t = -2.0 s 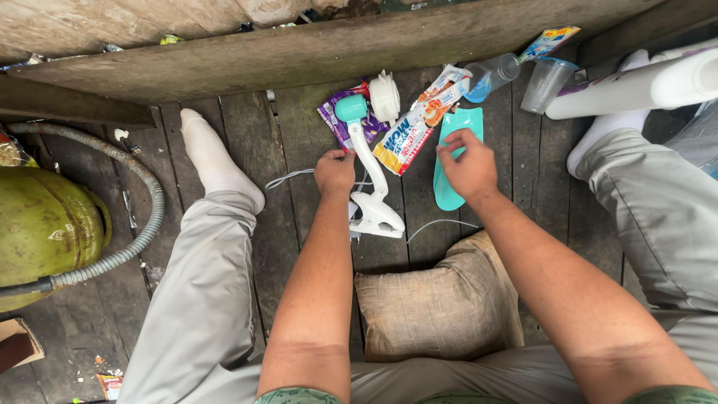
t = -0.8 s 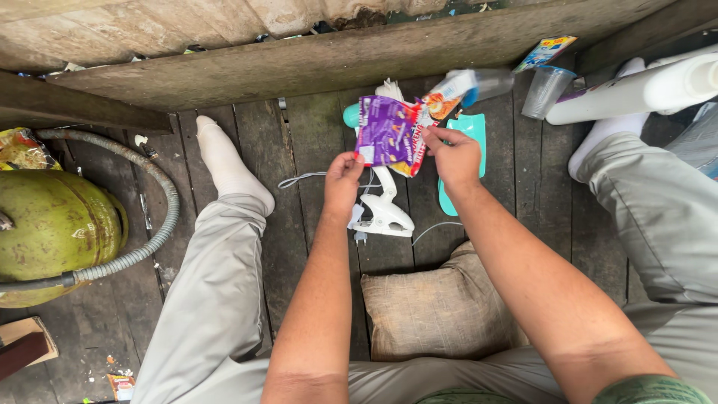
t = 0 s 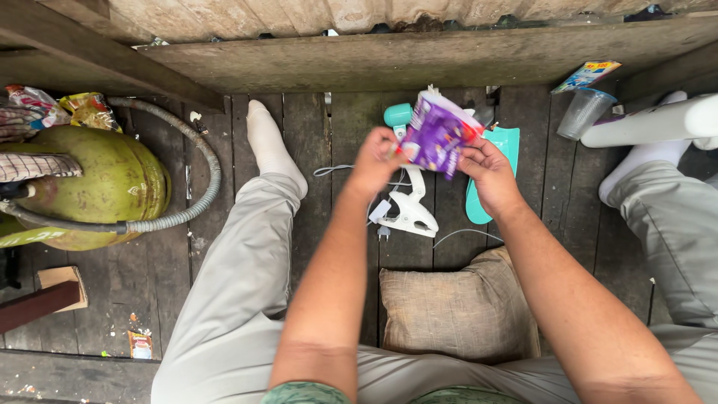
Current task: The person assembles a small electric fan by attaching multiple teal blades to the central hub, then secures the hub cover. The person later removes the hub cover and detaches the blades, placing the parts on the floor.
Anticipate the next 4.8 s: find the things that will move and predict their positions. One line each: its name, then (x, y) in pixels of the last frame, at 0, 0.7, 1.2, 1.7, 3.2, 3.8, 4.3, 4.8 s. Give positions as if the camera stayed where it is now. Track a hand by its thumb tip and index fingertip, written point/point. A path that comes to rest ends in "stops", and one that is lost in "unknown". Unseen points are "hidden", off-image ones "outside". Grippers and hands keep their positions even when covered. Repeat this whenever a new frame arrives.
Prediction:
purple snack wrapper: (438, 136) (158, 119) (212, 140) stops
white, orange and yellow snack wrapper: (471, 119) (190, 152) (214, 158) stops
clear plastic cup with blue rim: (530, 95) (530, 95) (530, 95) (456, 141) (532, 116) stops
white and teal clip fan body: (414, 176) (414, 176) (414, 176) (411, 159) (408, 170) (430, 206) (419, 245) (413, 274)
teal fan blade: (498, 163) (498, 163) (498, 163) (498, 163) (496, 168) (507, 189) (475, 242) (471, 257)
left hand: (410, 152)/(397, 142) (164, 148)/(147, 150) (372, 141)/(371, 126) (424, 179)/(420, 160) (420, 179)/(397, 165) (438, 209)/(430, 187) (448, 224)/(431, 187) (437, 249)/(448, 201)
right hand: (459, 160)/(460, 139) (480, 162)/(481, 153) (462, 167)/(472, 146) (478, 145)/(481, 146) (493, 182)/(514, 176) (501, 167)/(487, 146) (466, 201)/(456, 181) (459, 212)/(452, 198)

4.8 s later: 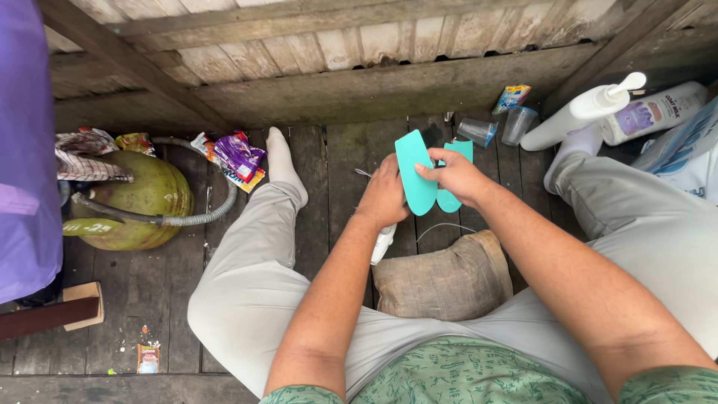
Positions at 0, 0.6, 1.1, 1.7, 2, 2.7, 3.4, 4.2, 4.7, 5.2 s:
white and teal clip fan body: (388, 211) (395, 184) (382, 181) (378, 171) (379, 174) (376, 172) (376, 177) stops
teal fan blade: (416, 172) (448, 145) (486, 125) (472, 120) (471, 130) (460, 139) (469, 140) (485, 152) stops
left hand: (407, 204)/(409, 165) (408, 194)/(410, 145) (409, 179)/(416, 125) (404, 169)/(410, 111) (402, 174)/(409, 117) (405, 171)/(411, 109) (404, 168)/(423, 116) (407, 163)/(432, 125) (406, 165)/(432, 127) (407, 171)/(434, 131)
right hand: (416, 168)/(413, 164) (447, 141)/(444, 137) (472, 124)/(471, 110) (457, 134)/(466, 123) (456, 167)/(448, 140) (455, 146)/(450, 146) (457, 159)/(465, 139) (458, 162)/(461, 146) (459, 163)/(459, 148) (459, 168)/(463, 154)

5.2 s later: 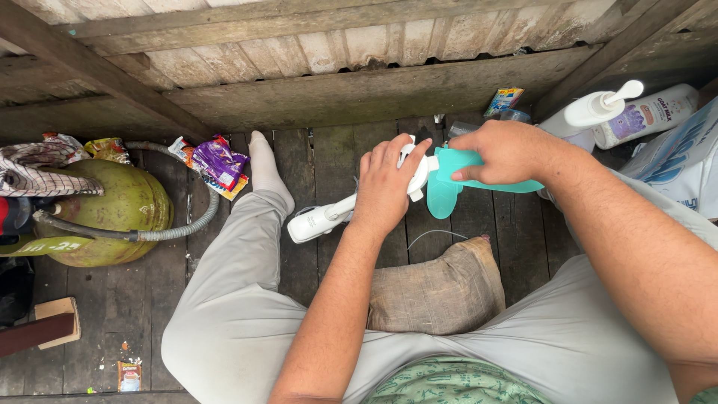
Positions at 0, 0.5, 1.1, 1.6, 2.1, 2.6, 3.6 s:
teal fan blade: (486, 171) (489, 170) (489, 176) (489, 185) (468, 144) (454, 143) (448, 149)
left hand: (400, 183)/(428, 143) (397, 182)/(426, 140) (408, 184)/(436, 150) (409, 198)/(439, 158) (399, 199)/(409, 147) (396, 203)/(404, 153) (394, 204)/(400, 157)
right hand: (455, 182)/(459, 166) (458, 181)/(461, 165) (459, 189)/(457, 172) (458, 196)/(454, 175) (477, 133)/(486, 123) (461, 135)/(477, 123) (452, 141)/(465, 130)

